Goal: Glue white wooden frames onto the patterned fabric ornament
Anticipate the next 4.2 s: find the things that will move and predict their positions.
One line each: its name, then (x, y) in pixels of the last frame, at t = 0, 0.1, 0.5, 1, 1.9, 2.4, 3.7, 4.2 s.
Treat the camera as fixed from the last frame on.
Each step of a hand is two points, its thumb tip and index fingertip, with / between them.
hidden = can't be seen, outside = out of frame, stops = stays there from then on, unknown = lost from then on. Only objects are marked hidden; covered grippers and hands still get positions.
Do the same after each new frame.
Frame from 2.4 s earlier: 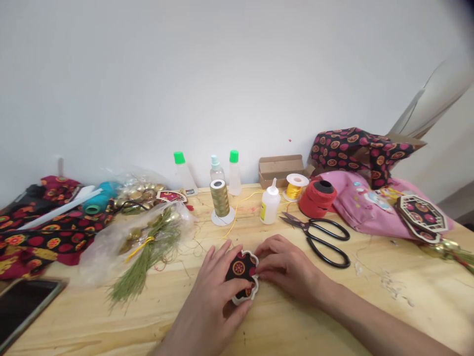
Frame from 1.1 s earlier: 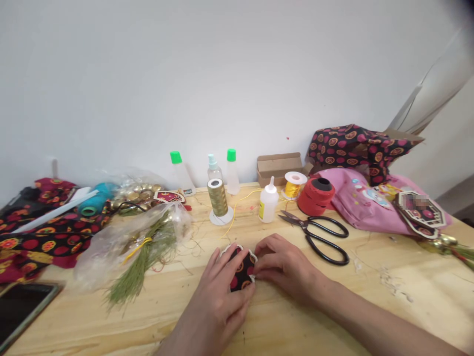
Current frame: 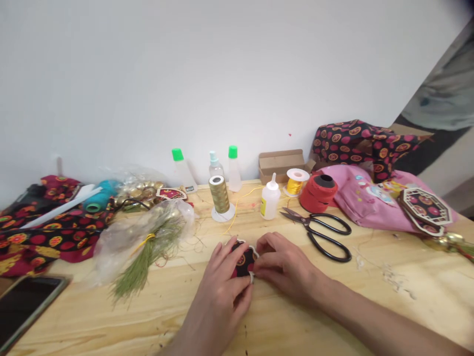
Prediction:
left hand: (245, 279)/(257, 286) (245, 279)/(257, 284) (244, 281)/(255, 286) (245, 279)/(254, 289) (248, 279)/(255, 289) (246, 280)/(251, 287) (219, 275)/(232, 244) (229, 279)/(235, 251)
right hand: (255, 269)/(253, 273) (255, 269)/(253, 273) (255, 270)/(252, 273) (255, 270)/(253, 273) (254, 271)/(251, 273) (255, 269)/(249, 269) (243, 286)/(238, 279) (245, 283)/(243, 242)

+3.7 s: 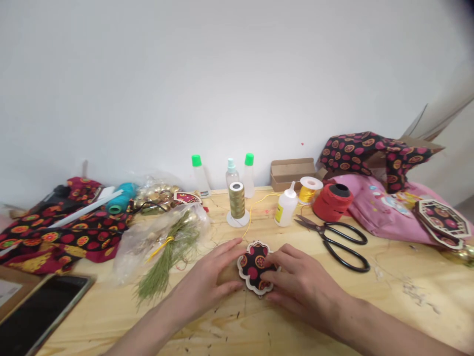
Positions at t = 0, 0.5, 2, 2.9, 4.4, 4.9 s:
left hand: (239, 279)/(251, 249) (250, 284)/(254, 256) (261, 293)/(254, 244) (262, 290)/(261, 242) (269, 293)/(282, 271) (269, 292)/(282, 281)
right hand: (265, 291)/(260, 284) (265, 289)/(261, 248) (272, 294)/(261, 246) (277, 290)/(264, 242) (280, 274)/(265, 257) (280, 274)/(266, 257)

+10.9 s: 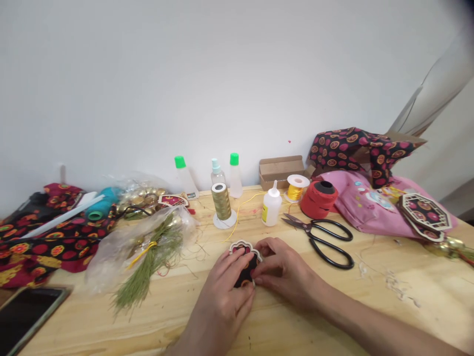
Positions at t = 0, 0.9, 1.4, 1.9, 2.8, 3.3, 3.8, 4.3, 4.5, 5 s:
left hand: (250, 283)/(259, 291) (248, 283)/(259, 289) (249, 282)/(259, 288) (247, 283)/(257, 287) (249, 282)/(258, 289) (249, 284)/(257, 288) (217, 281)/(218, 250) (222, 287)/(229, 252) (222, 283)/(230, 252) (223, 284)/(230, 248)
right hand: (255, 281)/(250, 281) (256, 278)/(251, 282) (257, 280)/(251, 279) (256, 280)/(251, 279) (257, 278)/(252, 281) (256, 280)/(251, 282) (256, 281)/(251, 268) (258, 283)/(251, 264) (259, 283)/(251, 263) (258, 279)/(250, 260)

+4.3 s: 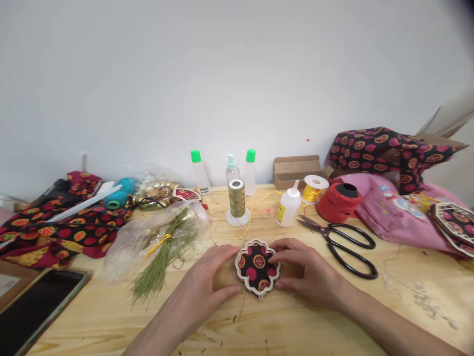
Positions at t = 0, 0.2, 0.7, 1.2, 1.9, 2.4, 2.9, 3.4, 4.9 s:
black patterned fabric ornament with white scalloped wooden frame: (257, 267) (257, 267) (258, 264) (256, 263) (266, 238) (254, 233) (253, 236) stops
left hand: (236, 284)/(244, 250) (236, 281)/(245, 250) (239, 282)/(246, 246) (247, 262)/(242, 239) (259, 249)/(244, 213) (273, 257)/(256, 230) (268, 256)/(255, 229) (265, 256)/(254, 231) (264, 255)/(253, 234)
right hand: (273, 284)/(267, 264) (274, 284)/(267, 263) (276, 280)/(267, 260) (275, 283)/(266, 257) (294, 240)/(287, 221) (280, 243)/(278, 225) (277, 245)/(277, 227) (275, 246)/(274, 227) (273, 256)/(265, 259)

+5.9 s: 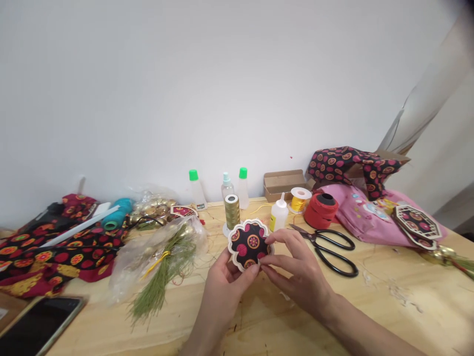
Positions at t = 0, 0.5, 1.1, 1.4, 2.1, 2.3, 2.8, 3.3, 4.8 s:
black patterned fabric ornament with white scalloped wooden frame: (250, 245) (256, 244) (262, 251) (264, 254) (274, 288) (274, 287) (279, 300) (277, 299) (276, 278)
left hand: (260, 262)/(252, 241) (252, 256)/(256, 243) (248, 256)/(255, 244) (255, 258)/(255, 246) (262, 272)/(268, 258) (263, 273)/(267, 257) (268, 272)/(271, 263) (270, 270)/(273, 264) (267, 281)/(266, 258)
right hand: (268, 258)/(261, 263) (274, 251)/(278, 221) (275, 244)/(269, 228) (275, 246)/(273, 223) (267, 259)/(263, 254) (267, 258)/(262, 254) (266, 257)/(261, 252) (266, 262)/(259, 255) (271, 255)/(267, 245)

